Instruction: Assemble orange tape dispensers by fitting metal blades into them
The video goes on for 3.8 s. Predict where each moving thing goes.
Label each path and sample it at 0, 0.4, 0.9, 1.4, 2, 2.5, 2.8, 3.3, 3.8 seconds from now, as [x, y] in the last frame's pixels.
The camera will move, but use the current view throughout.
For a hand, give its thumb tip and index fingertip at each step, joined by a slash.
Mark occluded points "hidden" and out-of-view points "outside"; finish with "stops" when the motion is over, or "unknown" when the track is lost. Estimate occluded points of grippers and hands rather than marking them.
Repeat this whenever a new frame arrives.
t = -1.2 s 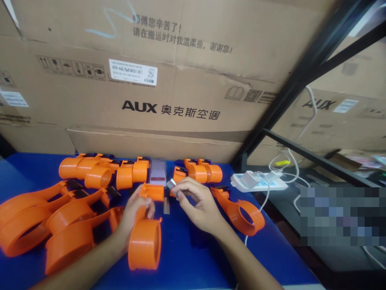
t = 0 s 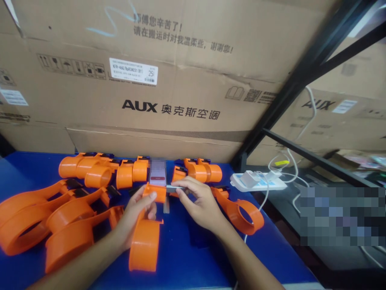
large orange tape dispenser: [146, 234] [147, 232] [149, 233] [152, 231] [154, 237] [150, 229] [150, 234] [144, 231] [138, 229]
metal blade: [174, 187] [173, 186] [174, 186] [173, 185] [171, 189] [164, 182] [158, 185] [151, 181] [144, 178]
right hand: [178, 188]/[171, 186] [177, 188]/[171, 185] [179, 187]/[172, 186] [176, 189]/[170, 185] [175, 192]/[169, 185] [176, 190]/[172, 186] [170, 197]/[164, 193] [165, 207]/[156, 186] [149, 215]/[140, 205]

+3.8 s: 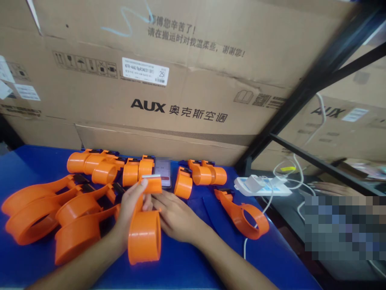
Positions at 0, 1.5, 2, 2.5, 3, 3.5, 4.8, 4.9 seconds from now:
large orange tape dispenser: [145, 226] [157, 236] [152, 233] [152, 233] [152, 232] [150, 230] [153, 222] [155, 223]
small orange tape dispenser: [183, 183] [183, 183] [186, 186] [183, 200] stops
metal blade: [151, 176] [163, 185] [160, 184] [161, 185] [161, 183] [160, 182] [157, 175] [159, 176]
small black plastic piece: hidden [166, 192] [162, 189] [163, 190] [163, 189] [162, 187] [159, 181] [160, 181]
left hand: [148, 178]/[144, 204] [164, 191]/[165, 194] [160, 186]/[158, 194] [160, 186]/[160, 194] [160, 185]/[157, 194] [159, 183]/[155, 193] [154, 177]/[157, 174] [155, 177]/[158, 174]
right hand: [154, 214]/[145, 203] [172, 198]/[169, 188] [180, 194]/[179, 177] [193, 183]/[189, 175] [184, 162]/[185, 162] [182, 168]/[180, 167] [174, 183]/[177, 184] [174, 183]/[175, 184]

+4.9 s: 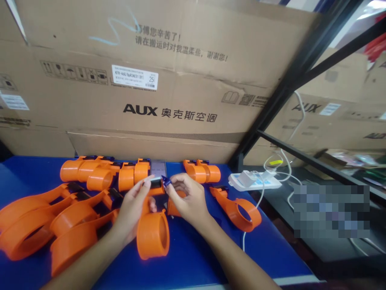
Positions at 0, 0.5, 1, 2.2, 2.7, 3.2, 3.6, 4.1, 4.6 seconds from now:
large orange tape dispenser: [153, 226] [154, 231] [154, 231] [160, 242] [150, 229] [149, 229] [151, 230] [153, 231] [154, 232]
small orange tape dispenser: [174, 205] [174, 205] [174, 205] [174, 205] [177, 201] [178, 192] [181, 179] stops
metal blade: [154, 178] [149, 183] [147, 181] hidden hidden hidden hidden hidden hidden
small black plastic piece: [156, 184] [150, 188] [148, 187] [164, 193] hidden hidden hidden hidden hidden
small blue plastic side cap: [166, 182] [161, 189] [159, 188] [171, 203] [148, 187] [146, 188] [152, 188] [155, 190] [157, 190]
curved blue plastic guard: hidden hidden hidden hidden hidden [192, 221] [192, 221] [190, 207] [192, 208]
left hand: [150, 180]/[153, 177] [159, 191]/[155, 183] [157, 189]/[155, 184] [171, 216]/[171, 185] [153, 189]/[157, 183] [150, 188]/[154, 181] [156, 188]/[157, 183] [158, 189]/[161, 187] [159, 190]/[162, 187]
right hand: [169, 184]/[170, 184] [166, 193]/[164, 191] [168, 197]/[160, 185] [172, 198]/[170, 180] [167, 203]/[169, 176] [177, 201]/[171, 181] [185, 184]/[179, 179] [192, 213]/[193, 200] [196, 198]/[197, 198]

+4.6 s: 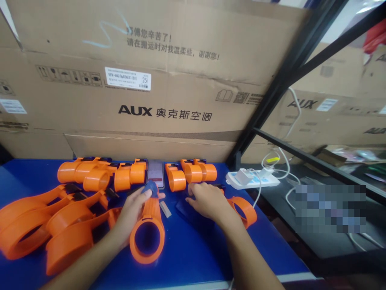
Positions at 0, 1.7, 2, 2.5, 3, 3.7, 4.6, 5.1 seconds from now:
large orange tape dispenser: [148, 230] hidden [148, 217] [154, 203] [156, 203] [149, 188] [160, 198] [154, 199]
small blue plastic side cap: [151, 189] hidden [138, 183] [138, 184] [139, 185] hidden [161, 172] [164, 172]
curved blue plastic guard: [186, 206] [156, 191] [155, 189] [157, 184] [157, 185] [154, 199] [172, 184] [171, 197]
right hand: [191, 196]/[193, 196] [155, 200]/[154, 182] [156, 200]/[153, 176] [161, 193]/[159, 174] [160, 193]/[157, 177] [159, 207]/[156, 185] [173, 192]/[171, 174] [190, 182]/[165, 181]

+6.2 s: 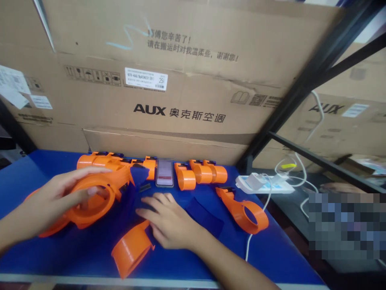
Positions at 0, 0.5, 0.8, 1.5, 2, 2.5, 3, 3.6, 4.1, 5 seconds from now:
large orange tape dispenser: [98, 193] [114, 219] [113, 218] stops
large orange tape dispenser: [135, 246] [164, 231] [169, 228] [183, 217] [162, 197] [159, 209] [158, 209] [158, 212] [159, 212] [161, 216]
metal blade: [175, 205] [175, 205] [175, 205] [175, 205] [175, 205] [174, 205] [187, 180] [187, 179] [181, 180] [187, 173]
small black plastic piece: hidden [140, 206] [139, 203] [137, 195] stops
left hand: [101, 185]/[109, 171] [116, 219]/[118, 200] unknown
right hand: [153, 223]/[143, 214] [175, 209]/[171, 208] [178, 203]/[174, 203] [187, 192]/[183, 175] [183, 191]/[188, 198] [179, 205]/[181, 206] [184, 179]/[188, 181] [181, 179]/[182, 183] [179, 184]/[190, 189] [188, 174]/[193, 170]

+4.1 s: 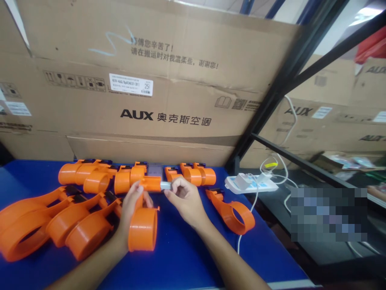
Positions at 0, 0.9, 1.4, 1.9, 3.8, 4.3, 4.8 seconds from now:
large orange tape dispenser: [144, 220] [146, 225] [146, 222] [144, 219] [141, 223] [150, 240] [149, 236]
metal blade: [166, 185] [171, 178] [169, 178] [169, 177] [151, 176] [164, 187] [162, 185]
left hand: [143, 185]/[146, 200] [147, 185]/[149, 187] [146, 185]/[148, 195] [147, 185]/[147, 203] [143, 184]/[141, 200] [156, 194]/[160, 189] [154, 191]/[158, 189]
right hand: [166, 189]/[177, 194] [174, 179]/[180, 174] [172, 179]/[178, 175] [170, 180]/[174, 178] [139, 222]/[138, 207] [138, 215]/[136, 214] [139, 212]/[139, 209]

